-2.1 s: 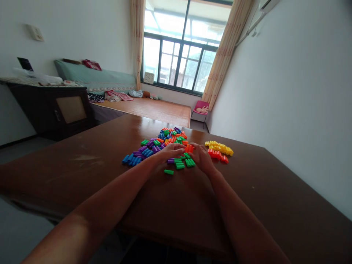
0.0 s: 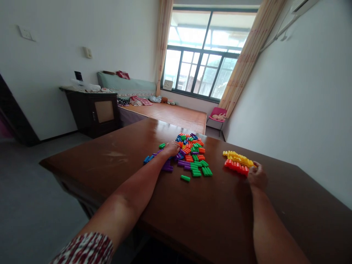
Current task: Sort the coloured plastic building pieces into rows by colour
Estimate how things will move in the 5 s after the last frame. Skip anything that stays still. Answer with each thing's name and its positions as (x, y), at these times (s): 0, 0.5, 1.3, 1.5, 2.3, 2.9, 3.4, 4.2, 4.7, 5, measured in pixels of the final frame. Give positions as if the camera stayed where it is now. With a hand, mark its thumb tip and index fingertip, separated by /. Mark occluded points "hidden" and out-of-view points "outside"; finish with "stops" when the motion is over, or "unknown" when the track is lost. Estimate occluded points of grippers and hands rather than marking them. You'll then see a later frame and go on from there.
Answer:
orange building piece: hidden (203, 153) (207, 157) (204, 155) (256, 173) (251, 174) stops
single green building piece: (185, 178) (185, 178) (185, 178) (185, 178) (185, 178) (185, 178) (185, 178) (185, 178) (185, 178) (189, 194)
left hand: (180, 149)/(181, 150) (201, 156)/(202, 157) (206, 160)/(203, 159) (204, 156)/(200, 160) (200, 149)/(200, 154) (181, 135)/(182, 136) (188, 137)/(185, 138) (189, 139)/(190, 138) (194, 148)/(197, 147) (194, 149)/(197, 149)
right hand: (253, 167)/(253, 162) (215, 157)/(210, 153) (204, 162)/(206, 161) (204, 162)/(207, 153) (253, 173)/(254, 170) (257, 177)/(264, 171) (256, 175)/(261, 169) (255, 173)/(256, 168) (256, 170)/(255, 163) (253, 166)/(251, 159)

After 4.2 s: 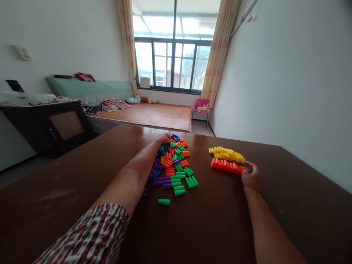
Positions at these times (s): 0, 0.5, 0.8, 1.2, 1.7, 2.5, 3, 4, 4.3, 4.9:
single green building piece: (164, 202) (164, 202) (171, 228) (180, 245) outside hidden hidden hidden hidden hidden
orange building piece: hidden hidden hidden hidden hidden hidden (175, 168) (191, 172) (191, 167) (251, 166)
left hand: (170, 143)/(171, 141) (174, 158)/(177, 154) (172, 160)/(177, 158) (181, 172)/(183, 172) outside/(189, 252) (177, 173)/(179, 172) (174, 170)/(175, 169) (188, 169)/(187, 171) (186, 168)/(188, 168) (175, 166)/(181, 166)
right hand: (246, 170)/(246, 163) (246, 167)/(243, 159) (243, 165)/(239, 156) (197, 177)/(195, 175) (205, 168)/(204, 168) (204, 169)/(205, 170) (201, 170)/(202, 172) (194, 170)/(190, 163) (189, 174)/(192, 160) (248, 167)/(249, 160)

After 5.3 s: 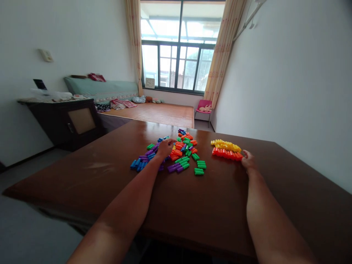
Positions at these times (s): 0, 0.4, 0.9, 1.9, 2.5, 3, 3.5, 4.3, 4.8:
orange building piece: hidden (178, 153) (197, 151) (216, 155) stops
left hand: (173, 143)/(177, 143) (179, 153)/(180, 153) (192, 151)/(193, 149) (178, 144)/(180, 143) stops

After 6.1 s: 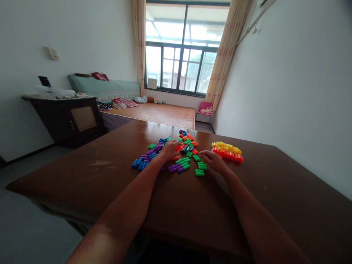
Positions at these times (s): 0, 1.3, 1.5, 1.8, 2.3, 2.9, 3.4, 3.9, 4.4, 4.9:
orange building piece: (178, 148) (222, 157) (221, 157) (221, 156) hidden hidden (218, 158) (218, 158) (218, 158) hidden
orange building piece: (176, 158) (176, 158) (176, 158) (176, 158) (176, 156) (196, 150) (224, 159) stops
orange building piece: hidden hidden hidden hidden hidden hidden hidden hidden (180, 149) (194, 152)
left hand: (179, 152)/(183, 147) (182, 150)/(186, 149) (177, 146)/(181, 146) (176, 147)/(179, 147) (177, 155)/(176, 153) (192, 153)/(192, 149) (186, 149)/(188, 147) (178, 149)/(182, 144) (184, 153)/(184, 149) (195, 157)/(200, 147)
right hand: (202, 156)/(199, 155) (221, 155)/(221, 156) unknown

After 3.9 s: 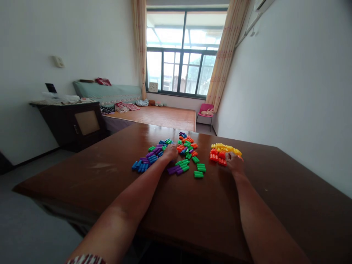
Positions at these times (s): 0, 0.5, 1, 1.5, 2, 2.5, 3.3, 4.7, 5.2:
orange building piece: hidden (179, 152) (193, 154) (245, 154) (234, 164) (228, 164) hidden hidden hidden
orange building piece: hidden hidden hidden hidden hidden (180, 148) (190, 151) (223, 163) (222, 165)
left hand: (177, 151)/(181, 146) (183, 155)/(183, 152) (194, 159)/(199, 149) (185, 151)/(188, 149) (184, 151)/(187, 150) (175, 146)/(177, 143) (188, 155)/(190, 146) (187, 157)/(187, 152) (187, 157)/(187, 152)
right hand: (227, 154)/(227, 157) (221, 153)/(221, 155) (197, 155)/(195, 154) (245, 151)/(247, 156) (233, 161)/(235, 165) (229, 154)/(230, 157) (210, 152)/(209, 151) (226, 152)/(226, 154) (220, 169)/(220, 164)

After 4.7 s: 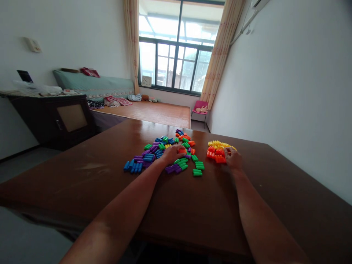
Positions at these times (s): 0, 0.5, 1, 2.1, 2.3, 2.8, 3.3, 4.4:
orange building piece: (182, 151) (182, 152) (182, 153) (188, 155) (205, 151) (229, 153) (227, 156) hidden
left hand: (185, 155)/(185, 150) (186, 155)/(185, 150) (185, 155)/(185, 151) (191, 160)/(192, 153) (193, 161)/(195, 151) (190, 159)/(192, 156) (190, 159)/(192, 158) (178, 141)/(180, 140)
right hand: (223, 150)/(223, 151) (217, 166)/(217, 161) (220, 168)/(218, 164) (192, 156)/(192, 153) (209, 149)/(207, 147) (227, 151)/(227, 152) (227, 151)/(226, 153) (208, 152)/(204, 149)

